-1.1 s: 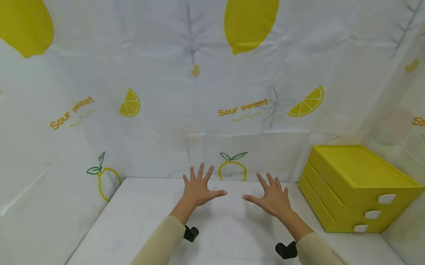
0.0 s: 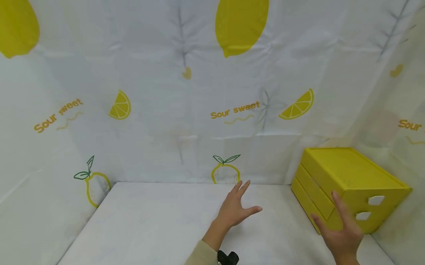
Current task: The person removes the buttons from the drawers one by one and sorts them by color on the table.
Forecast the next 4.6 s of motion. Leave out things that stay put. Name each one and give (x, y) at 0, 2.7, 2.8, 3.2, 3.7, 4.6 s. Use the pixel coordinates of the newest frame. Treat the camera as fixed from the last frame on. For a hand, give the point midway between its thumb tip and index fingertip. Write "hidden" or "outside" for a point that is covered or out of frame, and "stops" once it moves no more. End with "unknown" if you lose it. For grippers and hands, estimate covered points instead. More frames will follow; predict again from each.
yellow three-drawer cabinet: (345, 188) (340, 190) (339, 191) stops
yellow drawer with white handle: (373, 198) (358, 198) (357, 199) (354, 198) (355, 199) (350, 200)
left hand: (262, 196) (320, 228) (319, 227) (316, 225) (313, 221) (308, 209)
right hand: (332, 204) (379, 224) (380, 227) unknown

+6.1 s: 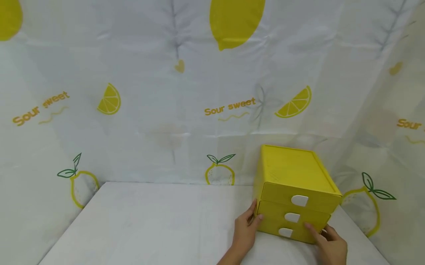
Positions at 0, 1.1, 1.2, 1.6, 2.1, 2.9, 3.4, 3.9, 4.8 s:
yellow three-drawer cabinet: (296, 192) (248, 184) (245, 184) (229, 181) (218, 178) (220, 177) (219, 173) stops
yellow drawer with white handle: (299, 198) (249, 189) (246, 189) (231, 186) (218, 181) stops
left hand: (265, 208) (223, 203) (220, 203) (206, 201) (196, 198) (198, 198) (195, 191) (194, 175) (198, 170)
right hand: (319, 222) (270, 209) (267, 209) (252, 205) (242, 202) (248, 200) (255, 193) (257, 188) (233, 188)

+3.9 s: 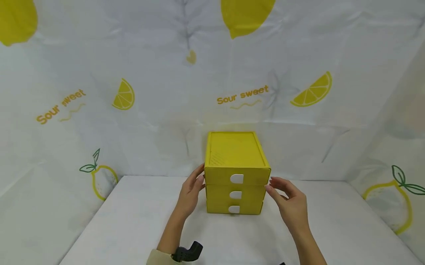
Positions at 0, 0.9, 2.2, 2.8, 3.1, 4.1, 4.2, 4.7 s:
yellow drawer with white handle: (237, 177) (237, 177) (239, 187) (240, 194) (242, 199) stops
right hand: (274, 183) (249, 184) (246, 195) (249, 210) (251, 220) (261, 191) (258, 193) (253, 201)

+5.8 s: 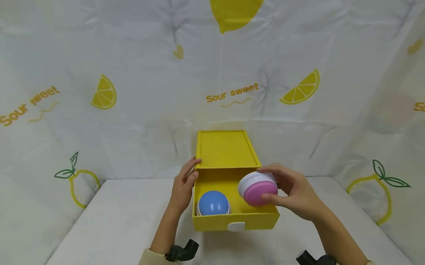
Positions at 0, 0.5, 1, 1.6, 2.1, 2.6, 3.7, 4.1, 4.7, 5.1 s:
pink button with white base: (258, 189) (285, 174) (290, 176) (277, 194) (277, 196) (279, 198) (272, 183) stops
right hand: (266, 186) (297, 168) (301, 169) (285, 184) (285, 188) (286, 192) (276, 183) (280, 170) (245, 178) (222, 193)

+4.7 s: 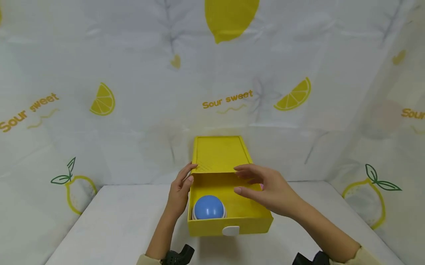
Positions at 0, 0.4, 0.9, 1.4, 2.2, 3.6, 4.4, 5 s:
blue button with white base: (209, 208) (209, 208) (209, 209) (209, 207) (225, 187) (292, 183) (287, 201) (283, 207)
right hand: (240, 181) (217, 196) (212, 204) (212, 202) (226, 181) (303, 176) (296, 193) (291, 199)

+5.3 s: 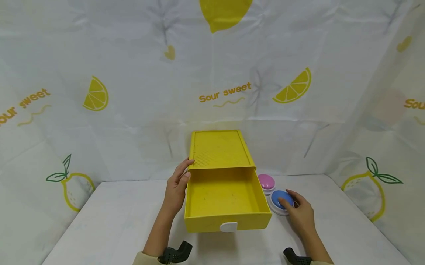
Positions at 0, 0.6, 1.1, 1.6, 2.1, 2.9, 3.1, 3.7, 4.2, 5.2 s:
yellow drawer with white handle: (226, 202) (226, 202) (226, 202) (226, 202) (226, 202) (225, 201) (225, 199) (224, 192) (223, 185) (222, 177)
right hand: (289, 195) (281, 198) (280, 193) (286, 186) (250, 226) (235, 226) (234, 220) (233, 203) (232, 189) (231, 183)

